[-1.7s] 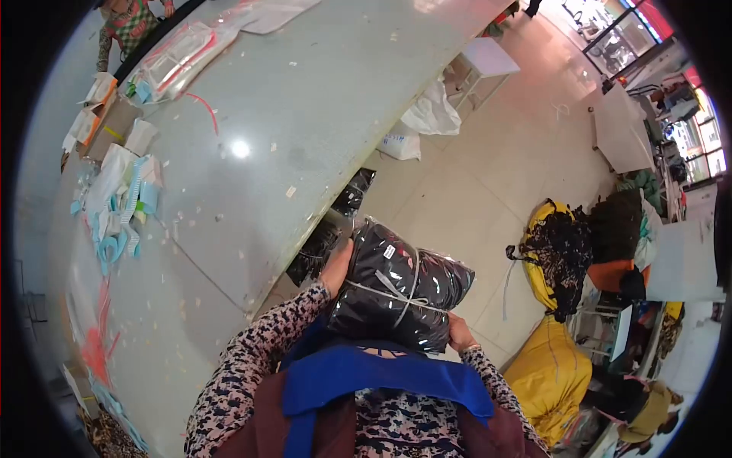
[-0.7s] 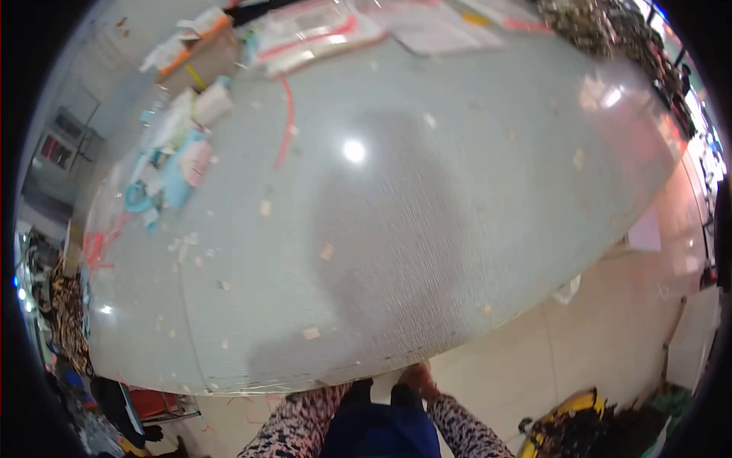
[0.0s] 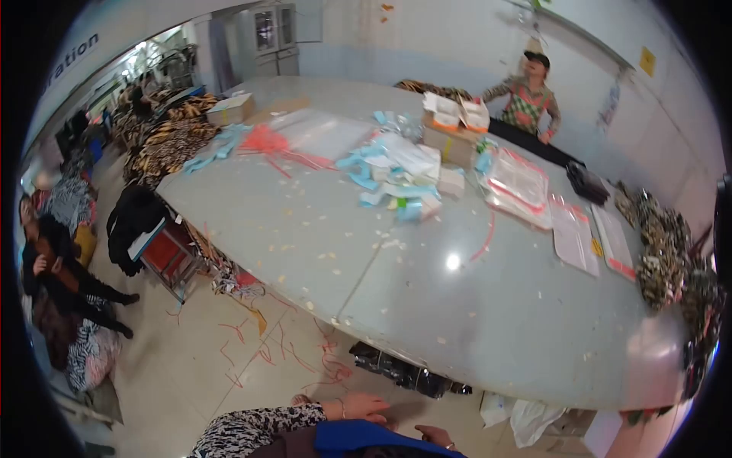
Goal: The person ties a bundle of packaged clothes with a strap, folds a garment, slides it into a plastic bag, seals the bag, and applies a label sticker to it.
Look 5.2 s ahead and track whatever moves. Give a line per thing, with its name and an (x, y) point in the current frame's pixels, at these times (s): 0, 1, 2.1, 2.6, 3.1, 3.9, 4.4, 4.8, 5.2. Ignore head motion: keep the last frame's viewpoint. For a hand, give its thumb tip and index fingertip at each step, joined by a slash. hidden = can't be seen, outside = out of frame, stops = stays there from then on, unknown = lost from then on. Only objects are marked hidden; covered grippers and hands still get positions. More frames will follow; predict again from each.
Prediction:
black trousers: (137, 221) (137, 221) (137, 221) (137, 221) (137, 221) (135, 207) (127, 196) (122, 185) (121, 185)
small red-handled snips: hidden hidden hidden (181, 217) (203, 171) hidden hidden (204, 155) (204, 155)
left hand: (380, 421)/(384, 407) (223, 355)/(226, 344) (164, 291)/(166, 281) (157, 246)/(160, 240) (144, 215)/(142, 216) (130, 201)/(130, 192) (118, 182)/(120, 180) (118, 168)/(119, 161) (114, 157)/(118, 150)
right hand: (416, 434)/(416, 433) (253, 286)/(251, 288) (181, 250)/(185, 254) (183, 210)/(183, 214) (200, 167)/(202, 169) (209, 159)/(212, 156) (181, 153)/(180, 148) (125, 180)/(128, 176) (135, 170)/(138, 173)

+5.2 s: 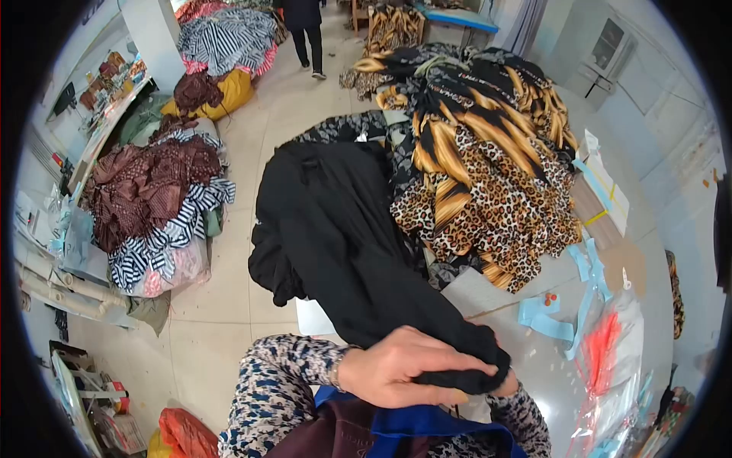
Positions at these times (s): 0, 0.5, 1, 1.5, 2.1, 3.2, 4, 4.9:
black trousers: (366, 269) (481, 453) outside outside outside (390, 450) (391, 456) outside
left hand: (454, 403)/(488, 365) outside outside outside outside outside (358, 453)/(370, 451) outside
right hand: (460, 354)/(452, 326) outside outside outside outside outside outside outside

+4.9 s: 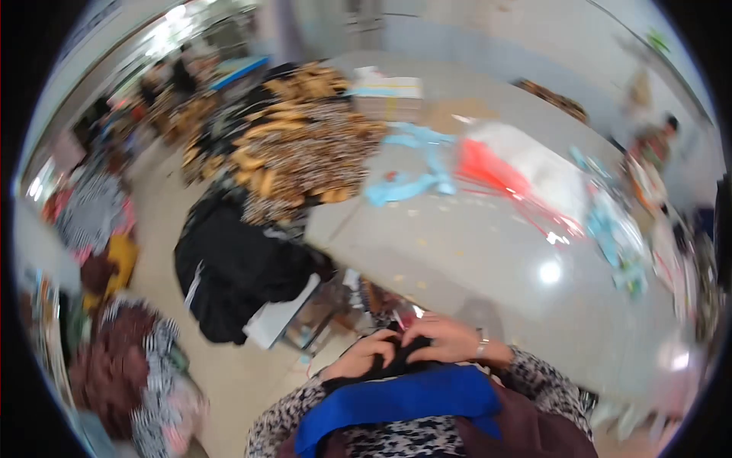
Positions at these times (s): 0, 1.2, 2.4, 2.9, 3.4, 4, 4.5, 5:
black trousers: (398, 355) (417, 335) hidden (292, 234) (480, 305) (514, 301) (529, 295) (521, 300)
left hand: (388, 360)/(383, 366) (419, 335)/(416, 310) unknown
right hand: (413, 361)/(408, 345) (413, 333)/(415, 305) unknown

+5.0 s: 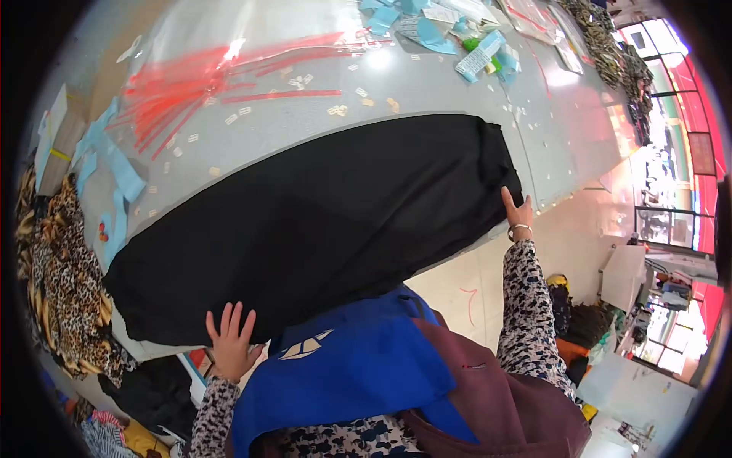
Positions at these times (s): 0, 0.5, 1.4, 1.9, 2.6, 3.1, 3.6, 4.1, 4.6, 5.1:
black trousers: (320, 227) (327, 230) (327, 204) (270, 221) (262, 245) (226, 265) (257, 245) (279, 200) (243, 252) (217, 282)
left hand: (258, 346)/(252, 314) (241, 337)/(253, 322) (189, 262)/(183, 256) (226, 260)/(197, 237) (133, 294)/(110, 300) (143, 296)/(138, 299) (160, 260)/(152, 247) (252, 194)/(245, 179) (235, 312)/(229, 305) (260, 255)/(225, 221)
right hand: (502, 191)/(528, 196) (508, 197)/(508, 199) (504, 138)/(504, 137) (488, 140)/(503, 136) (355, 194)/(356, 169) (405, 175)/(413, 162) (434, 146)/(441, 143) (259, 209)/(246, 194) (292, 319)/(269, 313) (228, 128)/(233, 97)

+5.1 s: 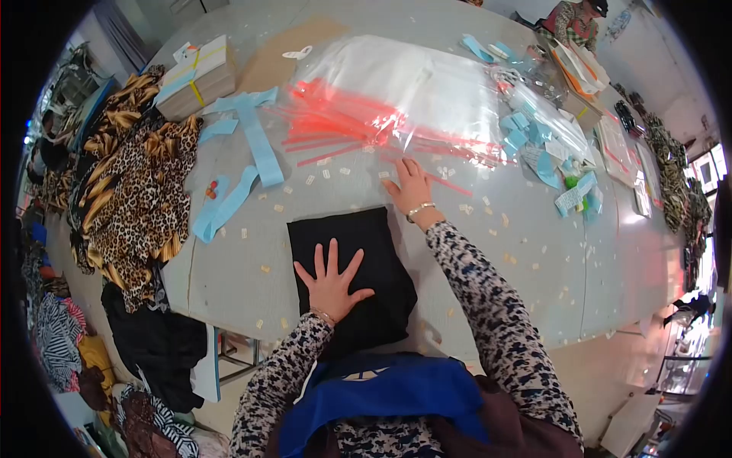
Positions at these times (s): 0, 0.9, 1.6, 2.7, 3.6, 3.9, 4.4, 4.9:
clear plastic bag with red strip: (432, 143) (418, 197) (392, 261) (461, 220) (405, 188) (410, 193) (408, 192) (400, 190)
left hand: (372, 292)/(359, 252) (403, 274)/(393, 249) (370, 299)/(364, 292) (370, 223)/(362, 220) (353, 201)/(346, 197) (351, 202)/(346, 199) (344, 201)/(344, 197) (338, 196)/(342, 190)
right hand: (386, 182)/(398, 160) (385, 235)/(388, 222) (380, 303)/(370, 298) (502, 269)/(523, 259) (438, 226)/(452, 210) (538, 230)/(620, 213) unknown

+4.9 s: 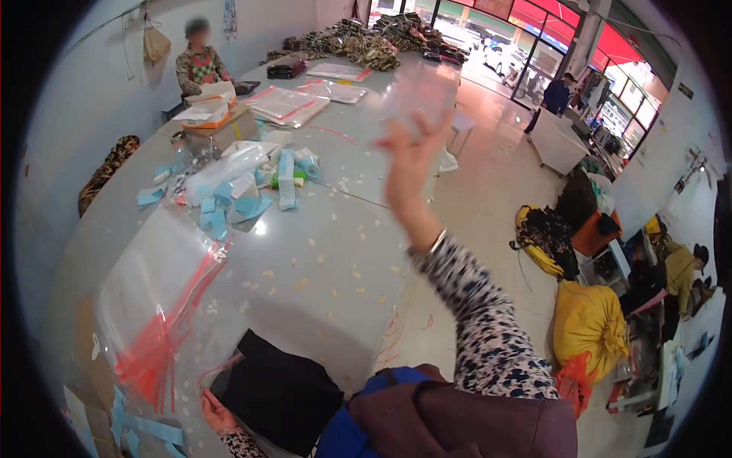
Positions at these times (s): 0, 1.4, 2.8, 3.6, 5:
clear plastic bag with red strip: (215, 349) (195, 363) (223, 367) (224, 374) (248, 388)
left hand: (203, 399)/(200, 392) (199, 399)/(196, 400) (228, 406)/(206, 398) (232, 416)/(236, 402) (254, 430)/(257, 423)
right hand: (395, 129)/(449, 111) (223, 349)/(215, 344) (245, 363)/(255, 348) (244, 381)/(245, 376) (272, 383)/(258, 370)

